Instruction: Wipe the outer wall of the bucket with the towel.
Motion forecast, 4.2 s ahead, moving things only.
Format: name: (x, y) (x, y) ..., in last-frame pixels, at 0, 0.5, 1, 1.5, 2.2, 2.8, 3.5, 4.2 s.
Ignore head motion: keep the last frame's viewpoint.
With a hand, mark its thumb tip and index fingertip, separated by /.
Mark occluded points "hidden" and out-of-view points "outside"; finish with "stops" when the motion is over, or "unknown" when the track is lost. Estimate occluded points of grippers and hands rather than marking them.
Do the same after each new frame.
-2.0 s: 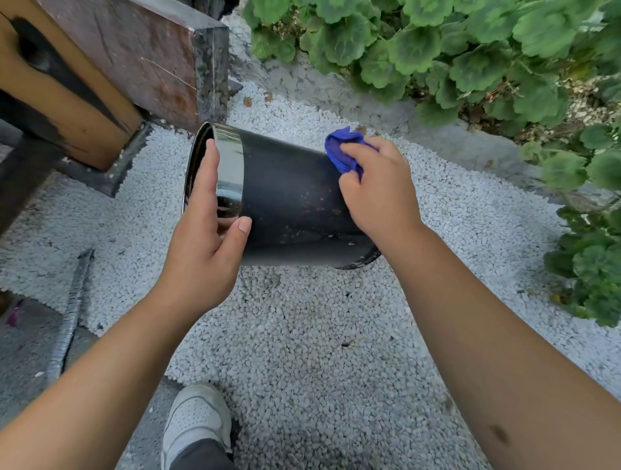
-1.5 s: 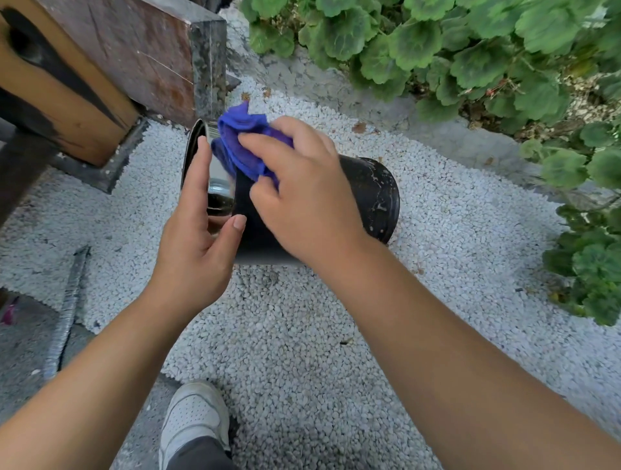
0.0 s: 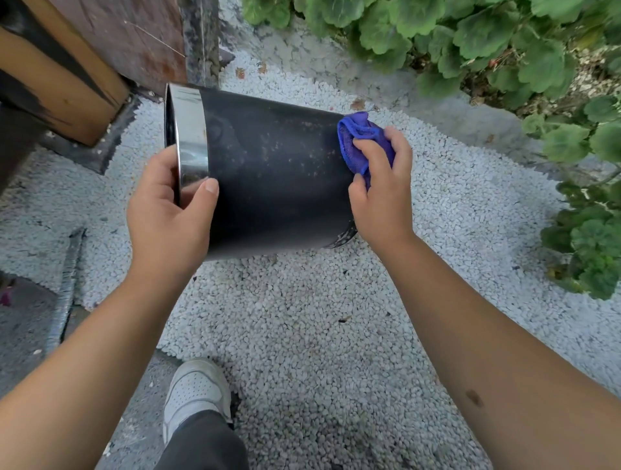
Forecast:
black bucket with chrome rim: (270, 172) (266, 152) (277, 158) (281, 153) (281, 156) (256, 172) (271, 169) (273, 171)
purple-blue towel: (362, 143) (378, 143) (379, 168) (365, 195) (349, 210) (349, 189) (363, 184) (367, 186)
left hand: (210, 183)/(205, 151) (228, 83)/(231, 52) (224, 142)/(198, 138) (240, 122)/(221, 116) (242, 107)/(228, 79) (215, 140)/(188, 92) (255, 236)/(268, 139) (259, 241)/(268, 140)
right hand: (361, 181)/(355, 145) (372, 175)/(371, 139) (370, 193)/(375, 161) (356, 221)/(361, 193) (348, 235)/(346, 209) (355, 211)/(346, 183) (366, 207)/(359, 177) (371, 206)/(364, 177)

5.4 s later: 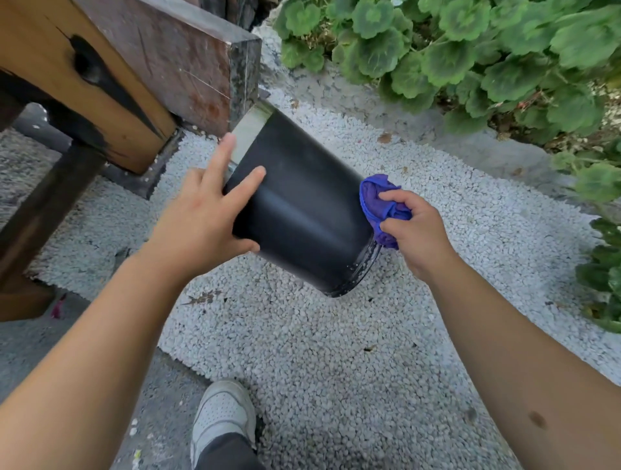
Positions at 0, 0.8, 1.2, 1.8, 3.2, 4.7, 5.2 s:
black bucket with chrome rim: (296, 199) (316, 199) (315, 194) (316, 200) (324, 170) (312, 189) (314, 189)
purple-blue towel: (382, 206) (396, 191) (385, 221) (413, 197) (404, 189) (406, 188) (408, 195)
left hand: (252, 251)/(260, 175) (286, 254)/(293, 172) (292, 238)/(299, 161) (258, 235)/(233, 213) (311, 205)/(304, 122) (307, 225)/(277, 125) (320, 216)/(296, 114)
right hand: (384, 228)/(380, 198) (402, 212)/(393, 183) (374, 252)/(378, 221) (405, 222)/(412, 189) (396, 220)/(402, 185) (397, 209)/(406, 176) (401, 218)/(408, 186)

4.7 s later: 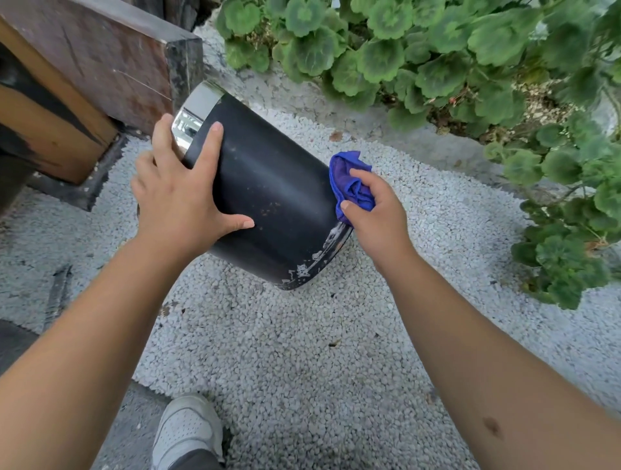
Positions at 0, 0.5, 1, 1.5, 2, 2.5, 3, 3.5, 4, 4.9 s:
black bucket with chrome rim: (257, 189) (259, 189) (262, 183) (273, 186) (274, 177) (263, 177) (263, 200) (252, 202) (260, 200) (261, 208)
purple-blue towel: (350, 183) (354, 190) (338, 201) (362, 200) (344, 213) (333, 207) (345, 205) (337, 205) (330, 237) (348, 199)
left hand: (255, 226)/(213, 126) (268, 216)/(232, 114) (253, 194)/(208, 107) (258, 240)/(256, 167) (261, 216)/(261, 138) (214, 239)/(203, 160) (227, 220)/(241, 170) (201, 260)/(226, 193) (210, 248)/(236, 179) (218, 225)/(229, 189)
right hand: (344, 204)/(350, 172) (348, 213)/(352, 181) (334, 228)/(332, 198) (355, 222)/(360, 193) (333, 239)/(336, 211) (333, 236)/(326, 206) (346, 230)/(343, 196) (338, 230)/(332, 196) (320, 266)/(323, 232) (355, 224)/(344, 191)

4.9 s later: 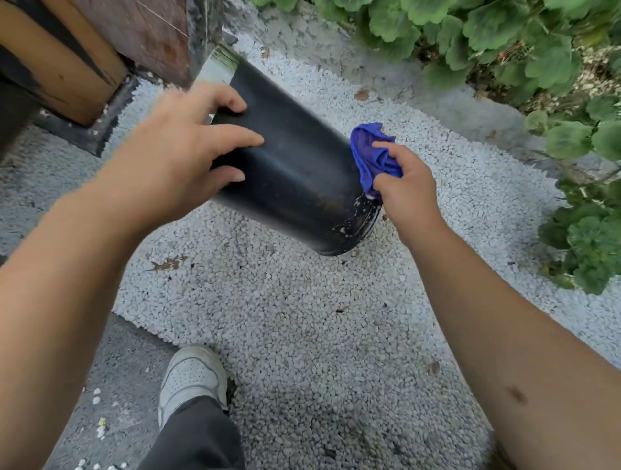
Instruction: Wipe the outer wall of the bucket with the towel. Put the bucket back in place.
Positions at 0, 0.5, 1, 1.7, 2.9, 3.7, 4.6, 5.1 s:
black bucket with chrome rim: (281, 157) (279, 147) (280, 130) (270, 114) (305, 122) (317, 118) (353, 165) (358, 168)
purple-blue towel: (374, 157) (373, 144) (372, 158) (369, 133) (398, 157) (345, 213) (502, 124) (465, 200)
left hand: (233, 172)/(248, 132) (249, 185)/(270, 97) (258, 154)/(282, 60) (242, 162)/(201, 48) (303, 126)/(303, 33) (314, 126)/(312, 27) (338, 178)/(320, 111) (253, 157)/(265, 160)
right hand: (378, 185)/(371, 148) (380, 171)/(366, 138) (353, 190)/(357, 159) (344, 174)/(362, 127) (382, 190)/(391, 161) (327, 246)/(329, 224) (506, 81)/(482, 133) (466, 173)/(457, 196)

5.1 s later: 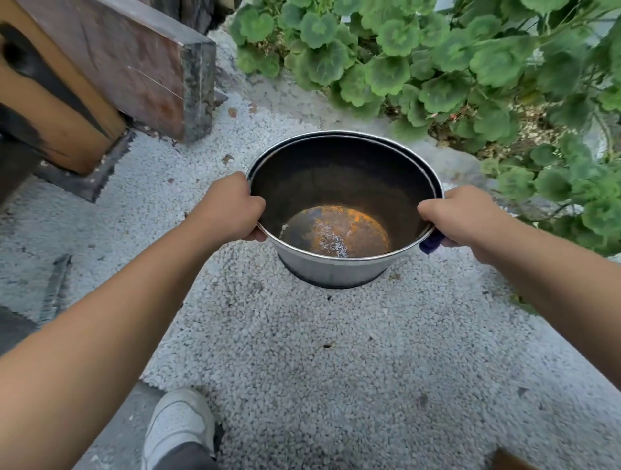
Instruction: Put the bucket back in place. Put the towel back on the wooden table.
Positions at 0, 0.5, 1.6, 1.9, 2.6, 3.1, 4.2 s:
black bucket with chrome rim: (342, 208) (284, 172) (274, 162) stops
purple-blue towel: (432, 240) (374, 193) (353, 259) (336, 264) (366, 301) hidden hidden
left hand: (245, 205)/(256, 207) (184, 173)/(194, 176) (338, 272)/(344, 233) (315, 282)/(330, 234) (352, 295)/(362, 257) unknown
right hand: (430, 217)/(425, 236) (373, 171)/(372, 188) (363, 273)/(357, 209) (347, 260)/(330, 242) (403, 298)/(379, 265) unknown

